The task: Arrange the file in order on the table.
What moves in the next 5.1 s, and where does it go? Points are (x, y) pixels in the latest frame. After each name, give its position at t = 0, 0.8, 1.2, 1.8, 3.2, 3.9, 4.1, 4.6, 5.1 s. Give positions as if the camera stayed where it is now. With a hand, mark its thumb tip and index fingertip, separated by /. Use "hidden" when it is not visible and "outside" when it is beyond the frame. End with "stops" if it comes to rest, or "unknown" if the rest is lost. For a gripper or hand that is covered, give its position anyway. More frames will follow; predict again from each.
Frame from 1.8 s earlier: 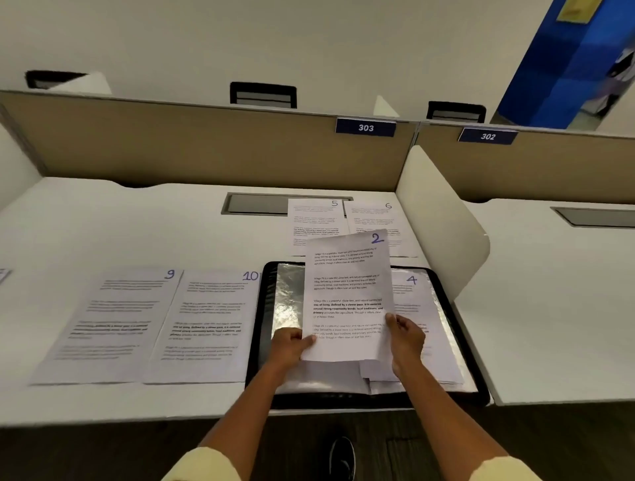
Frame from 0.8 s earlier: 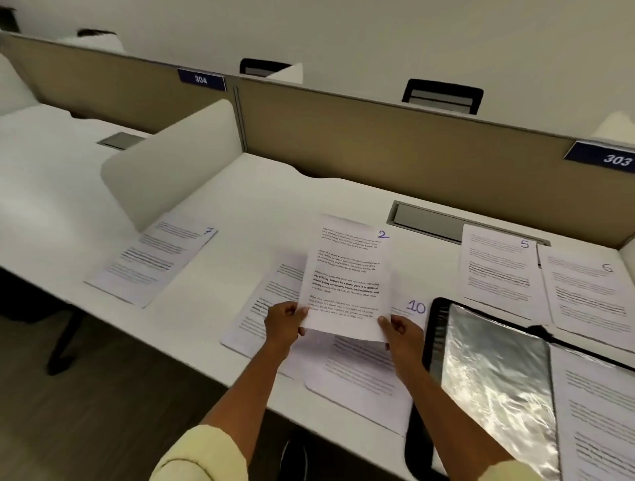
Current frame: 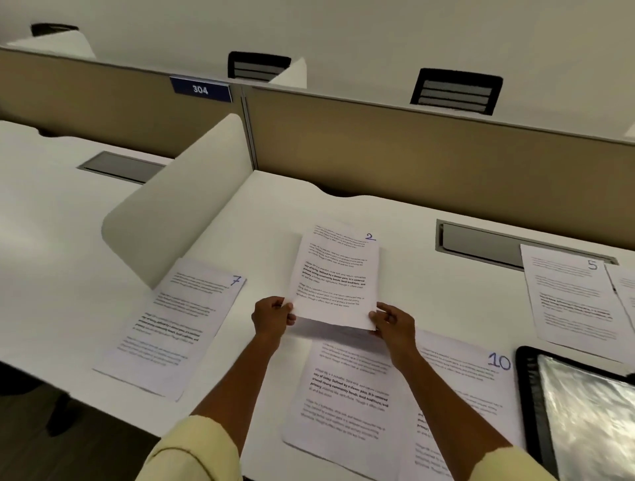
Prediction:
printed sheet numbered 2: (335, 274) (308, 240) (307, 238) (316, 233) stops
left hand: (287, 308)/(288, 306) (262, 262)/(262, 261) (265, 256)/(259, 257) (262, 253)/(258, 254) (450, 455)/(440, 386) outside/(628, 466) outside outside outside
right hand: (370, 318)/(377, 307) (329, 272)/(336, 265) (323, 271)/(332, 264) (321, 273)/(338, 265) (478, 468)/(523, 446) outside outside outside outside

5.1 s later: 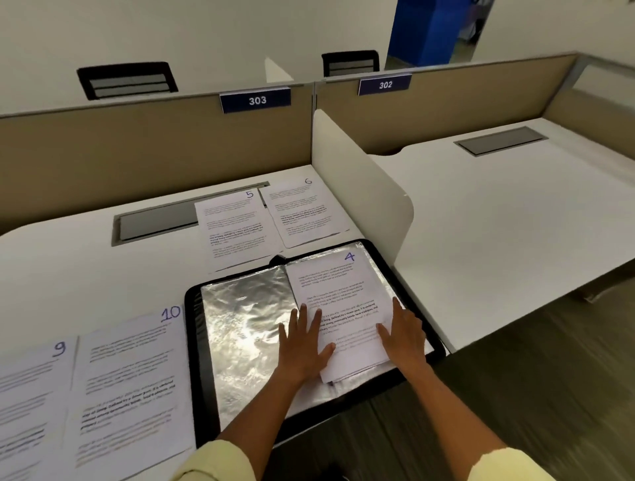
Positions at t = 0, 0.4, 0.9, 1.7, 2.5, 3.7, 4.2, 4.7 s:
printed sheet numbered 4: (342, 309) (343, 310) (347, 304) (310, 262) (185, 248) (163, 245) stops
left hand: (332, 342)/(315, 307) (334, 346)/(313, 312) (327, 332)/(309, 308) (285, 310)/(284, 312) (156, 298)/(148, 304) (115, 288)/(120, 298) (206, 293)/(192, 284) (300, 316)/(280, 296)
right hand: (378, 323)/(396, 300) (392, 319)/(393, 312) (400, 310)/(394, 314) (359, 279)/(353, 280) (236, 278)/(235, 274) (213, 262)/(213, 262) (227, 290)/(249, 270) (310, 311)/(325, 280)

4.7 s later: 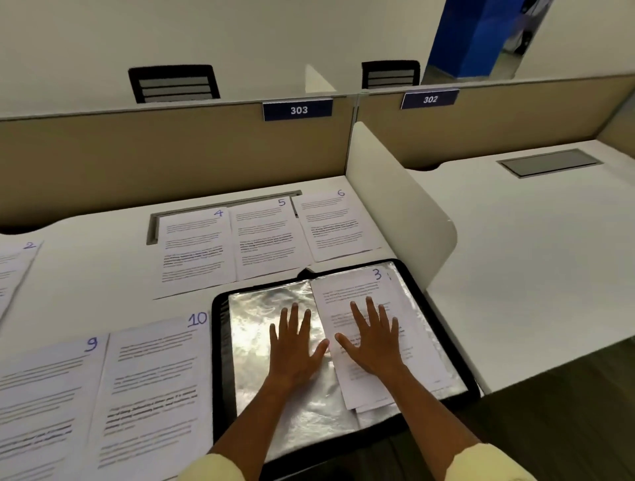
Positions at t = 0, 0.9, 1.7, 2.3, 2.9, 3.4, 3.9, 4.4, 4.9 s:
printed sheet numbered 3: (375, 329) (369, 322) (268, 280) (159, 269) (106, 271) (101, 268) stops
left hand: (327, 338)/(307, 313) (348, 345)/(325, 319) (239, 332)/(236, 330) (112, 306)/(111, 308) (57, 312)/(55, 310) (43, 316)/(42, 314) (70, 311)/(54, 305) (153, 323)/(140, 298) (208, 350)/(194, 318)
right hand: (338, 335)/(354, 301) (410, 317)/(407, 312) (308, 279)/(307, 280) (205, 292)/(207, 287) (153, 290)/(152, 286) (144, 295)/(144, 291) (135, 291)/(151, 278) (175, 314)/(197, 283) (238, 333)/(262, 303)

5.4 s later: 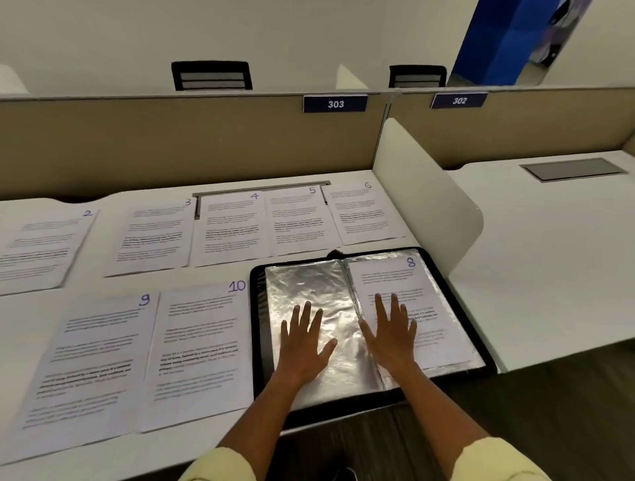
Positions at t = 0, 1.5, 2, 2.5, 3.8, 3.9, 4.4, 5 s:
printed sheet numbered 8: (409, 307) (397, 314) (385, 299) (339, 305) (9, 370) outside outside outside
left hand: (335, 338)/(318, 306) (387, 333)/(369, 310) (372, 322)/(355, 308) (309, 327)/(308, 332) outside/(3, 397) outside outside outside
right hand: (362, 316)/(381, 295) (461, 328)/(455, 329) (438, 321)/(436, 322) (385, 318)/(384, 320) (121, 367)/(119, 363) (101, 372)/(97, 369) (36, 387)/(34, 384) (15, 397)/(18, 394)

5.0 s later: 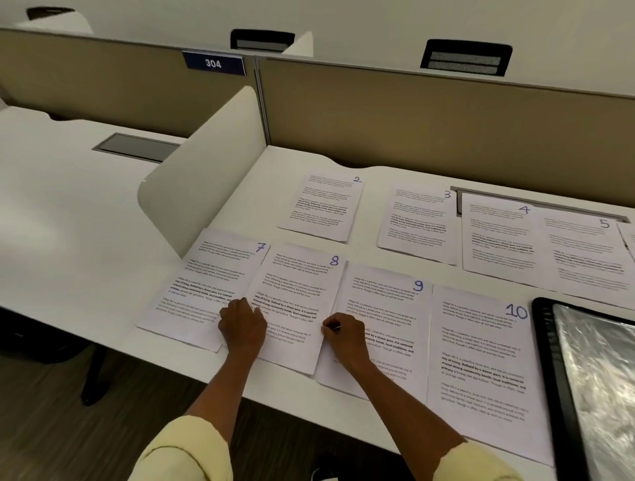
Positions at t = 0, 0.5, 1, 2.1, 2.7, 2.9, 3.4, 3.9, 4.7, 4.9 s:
printed sheet numbered 1: outside outside outside outside outside outside outside outside (596, 374) (534, 354)
left hand: (256, 311)/(244, 307) (283, 310)/(264, 292) (376, 324)/(354, 293) outside/(634, 383) outside outside outside outside (560, 419)/(568, 417) (493, 404)/(488, 395)
right hand: (326, 329)/(326, 327) (341, 321)/(348, 313) (402, 334)/(424, 303) outside outside outside outside outside outside (628, 439)/(618, 438)

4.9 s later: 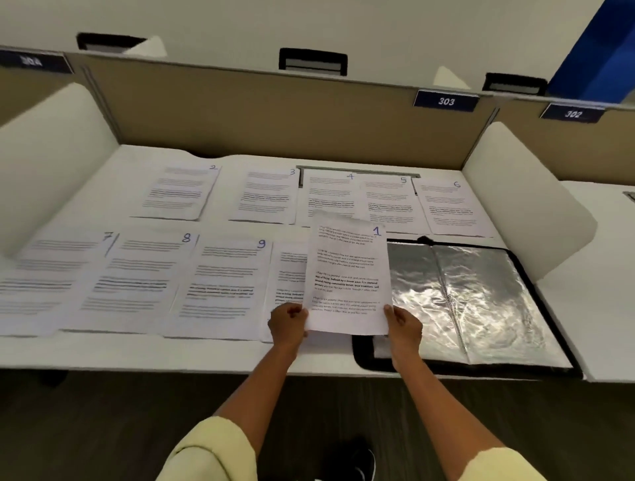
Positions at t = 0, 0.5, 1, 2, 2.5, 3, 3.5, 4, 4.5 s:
printed sheet numbered 1: (346, 275) (235, 273) (151, 256) (107, 186) (96, 180) (99, 177) stops
left hand: (304, 311)/(302, 306) (186, 322)/(185, 319) (107, 307)/(105, 302) (60, 222)/(61, 217) (54, 207)/(58, 200) (70, 210)/(65, 202) (110, 218)/(114, 208) (116, 215)/(122, 207) (110, 211)/(112, 197)
right hand: (387, 308)/(384, 311) (276, 311)/(278, 316) (198, 279)/(198, 283) (143, 216)/(148, 215) (128, 206)/(134, 205) (139, 202)/(145, 207) (145, 215)/(163, 204) (156, 215)/(176, 205) (145, 207)/(171, 204)

